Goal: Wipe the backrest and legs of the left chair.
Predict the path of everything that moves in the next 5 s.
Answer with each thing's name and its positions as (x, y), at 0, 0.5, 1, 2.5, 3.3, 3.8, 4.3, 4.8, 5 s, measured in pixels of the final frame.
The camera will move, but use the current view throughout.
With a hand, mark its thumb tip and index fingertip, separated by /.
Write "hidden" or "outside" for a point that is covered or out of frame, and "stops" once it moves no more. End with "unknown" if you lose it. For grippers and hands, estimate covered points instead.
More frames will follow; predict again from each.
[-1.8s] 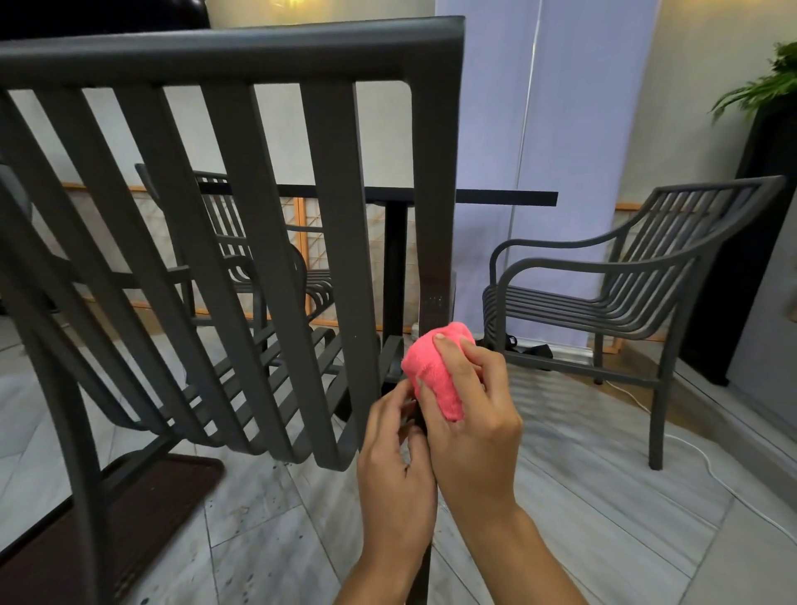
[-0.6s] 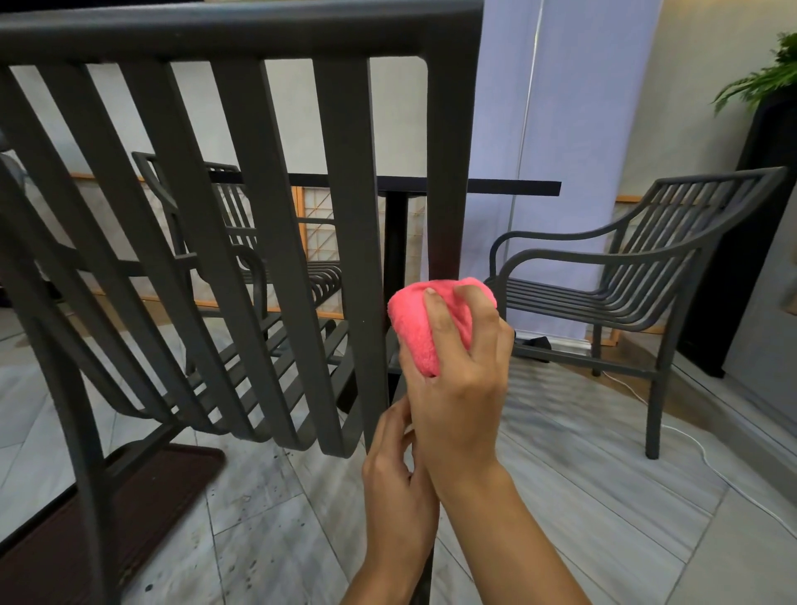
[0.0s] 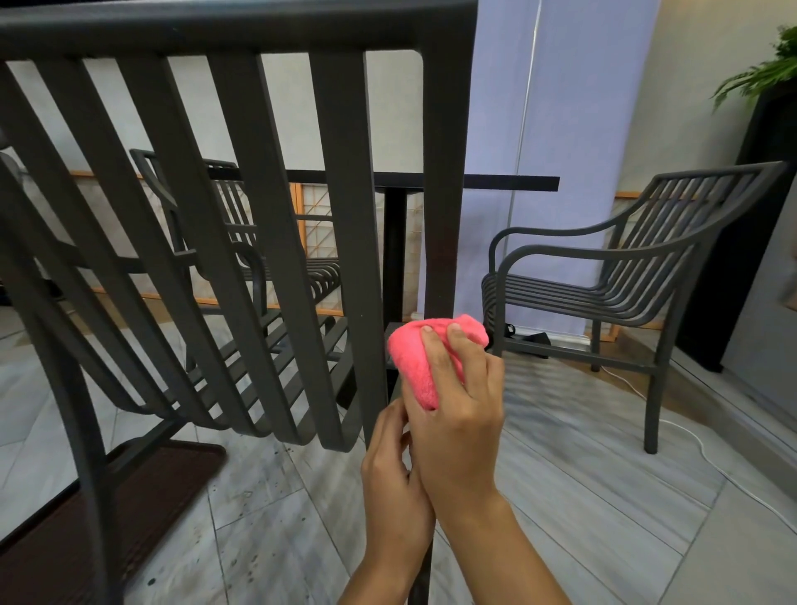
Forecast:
pink cloth: (432, 354) (434, 380) (450, 323) (435, 399) (435, 425) (435, 351) (430, 381) (430, 419) (429, 427)
left hand: (436, 428)/(433, 393) (392, 426)/(406, 397) (411, 348)/(415, 307) (393, 415)/(424, 401) (385, 429)/(422, 423) (384, 445)/(425, 437) (384, 443)/(419, 443) (383, 444)/(422, 449) (383, 447)/(421, 450)
right hand: (404, 378)/(433, 333) (403, 405)/(435, 356) (422, 334)/(456, 288) (408, 423)/(433, 378) (423, 443)/(439, 400) (414, 365)/(430, 331) (410, 402)/(427, 366) (407, 442)/(423, 408) (406, 448)/(422, 416)

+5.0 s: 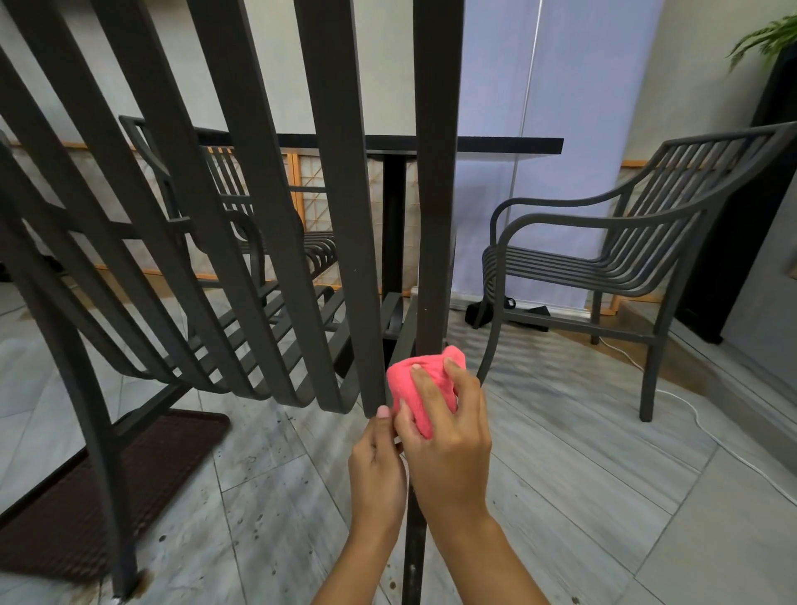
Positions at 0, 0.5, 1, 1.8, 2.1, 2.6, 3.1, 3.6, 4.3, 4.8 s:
pink cloth: (425, 385) (423, 412) (440, 425) (424, 349) (424, 381) (427, 415) (450, 433) (427, 382) (424, 433) (426, 448)
left hand: (380, 405)/(418, 409) (383, 418)/(395, 404) (399, 388)/(421, 367) (388, 398)/(420, 391) (381, 409)/(417, 423) (380, 414)/(406, 395) (385, 409)/(416, 397) (384, 411)/(412, 397) (383, 421)/(407, 404) (388, 425)/(417, 410)
right hand: (403, 406)/(418, 374) (399, 437)/(417, 396) (426, 446)/(452, 387) (410, 380)/(417, 336) (401, 416)/(415, 371) (404, 454)/(413, 409) (425, 454)/(439, 406) (412, 381)/(444, 327) (419, 420)/(437, 381) (422, 438)/(438, 395)

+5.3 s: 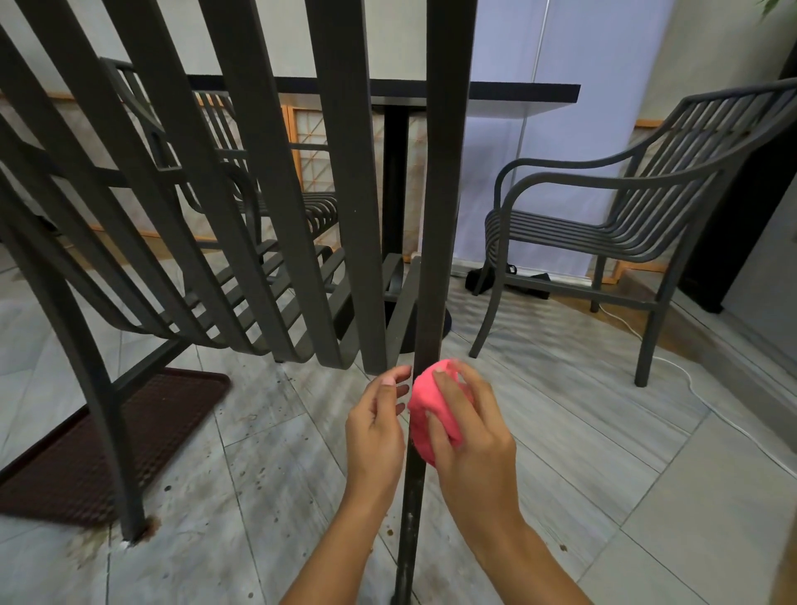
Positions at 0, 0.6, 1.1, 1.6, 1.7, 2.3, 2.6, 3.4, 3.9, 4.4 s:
pink cloth: (438, 409) (422, 402) (421, 424) (424, 456) (431, 463) (423, 463) (420, 479) (424, 513) (419, 468) (417, 474)
left hand: (387, 377)/(415, 364) (385, 378)/(415, 372) (386, 380)/(415, 371) (395, 384)/(417, 372) (403, 387)/(416, 373) (420, 397)/(414, 382) (421, 398)/(416, 382) (421, 395)/(413, 382) (415, 403)/(412, 393) (414, 404)/(411, 396)
right hand: (426, 410)/(438, 367) (402, 409)/(419, 370) (396, 439)/(412, 392) (410, 452)/(409, 420) (414, 459)/(417, 424) (417, 459)/(427, 422) (416, 477)/(424, 443) (416, 507)/(417, 473) (401, 471)/(412, 430) (398, 489)/(407, 445)

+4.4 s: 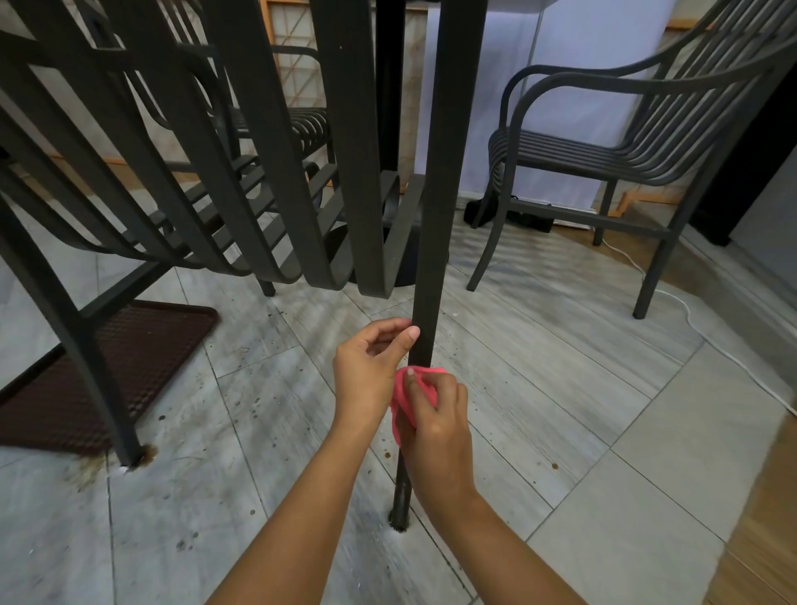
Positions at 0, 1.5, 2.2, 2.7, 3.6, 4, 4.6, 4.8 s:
pink cloth: (417, 398) (415, 437) (412, 461) (412, 467) (403, 467) (399, 490) (403, 504) (412, 507)
left hand: (415, 326)/(412, 316) (428, 373)/(415, 373) (427, 372)/(414, 376) (424, 376)/(412, 375) (416, 412)/(410, 410) (416, 410)/(409, 408) (415, 413)/(406, 410) (409, 429)/(399, 423)
right hand: (397, 413)/(406, 370) (406, 439)/(419, 399) (403, 462)/(412, 428) (403, 469)/(413, 433) (403, 449)/(412, 433) (400, 470)/(402, 464) (405, 479)/(414, 461) (423, 473)/(440, 469)

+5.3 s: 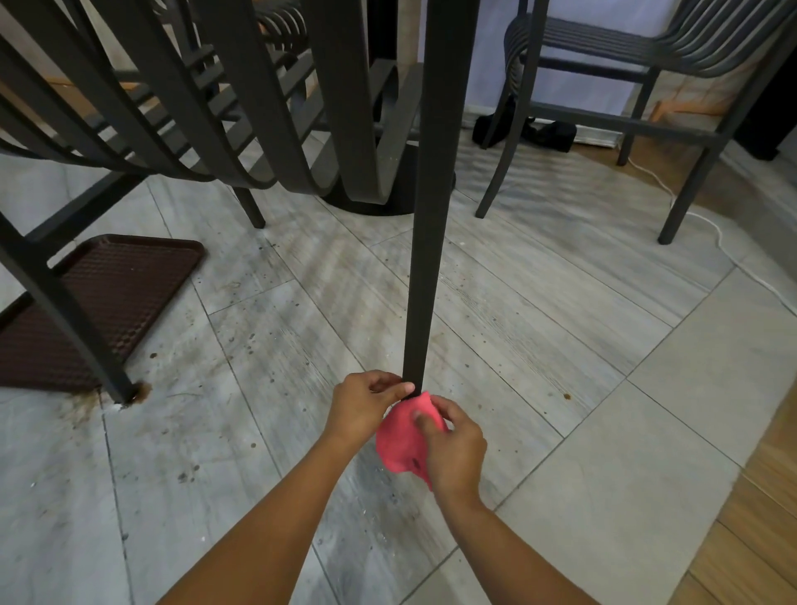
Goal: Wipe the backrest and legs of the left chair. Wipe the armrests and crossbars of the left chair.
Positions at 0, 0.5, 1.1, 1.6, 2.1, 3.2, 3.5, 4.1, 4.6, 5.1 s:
pink cloth: (408, 435) (400, 437) (400, 463) (426, 482) (401, 457) (412, 479) (437, 481) (515, 428) (604, 245) (652, 179)
left hand: (411, 384)/(407, 380) (414, 384)/(407, 386) (415, 381)/(405, 384) (412, 393)/(402, 386) (410, 407)/(403, 408) (412, 411)/(401, 409) (384, 413)/(386, 410) (432, 397)/(420, 382) (497, 231)/(494, 242) (586, 184)/(569, 180)
right hand: (418, 412)/(425, 393) (405, 413)/(411, 412) (405, 432)/(405, 433) (431, 451)/(445, 446) (412, 427)/(412, 430) (416, 446)/(421, 452) (441, 446)/(447, 451) (527, 369)/(538, 375) (621, 188)/(605, 163) (638, 151)/(631, 115)

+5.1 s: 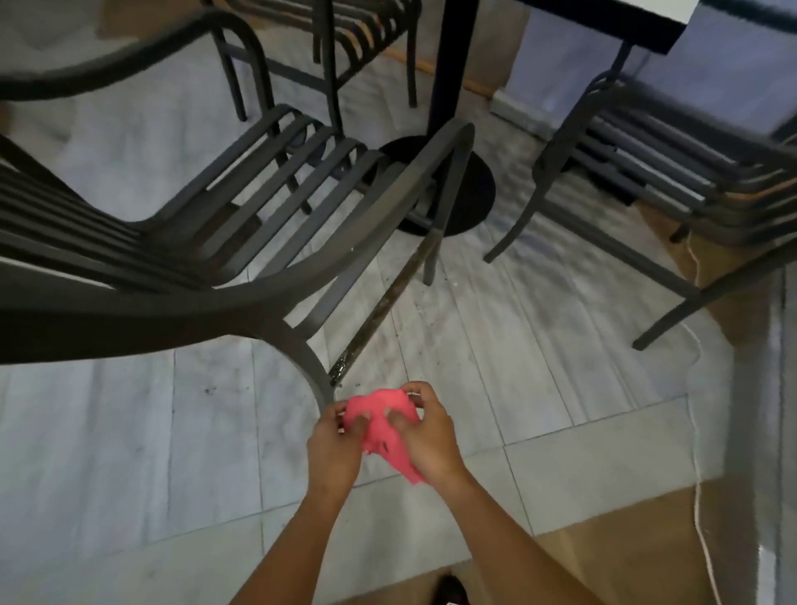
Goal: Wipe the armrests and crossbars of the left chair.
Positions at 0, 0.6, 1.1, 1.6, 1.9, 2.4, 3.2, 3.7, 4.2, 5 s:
pink cloth: (384, 427) (368, 413) (372, 396) (369, 379) (338, 375) (339, 372) (349, 352) (356, 344) (341, 372) (339, 367)
left hand: (360, 412)/(358, 403) (351, 399)/(350, 387) (362, 388)/(366, 380) (323, 403)/(317, 403) (330, 393)/(318, 383) stops
right hand: (389, 409)/(395, 390) (359, 436)/(360, 390) (364, 427)/(355, 418) (360, 380)/(359, 366) (334, 378)/(324, 364) (336, 390)/(322, 369) (372, 383)/(346, 355) (359, 362)/(347, 336) (326, 378)/(321, 364) (338, 386)/(331, 371)

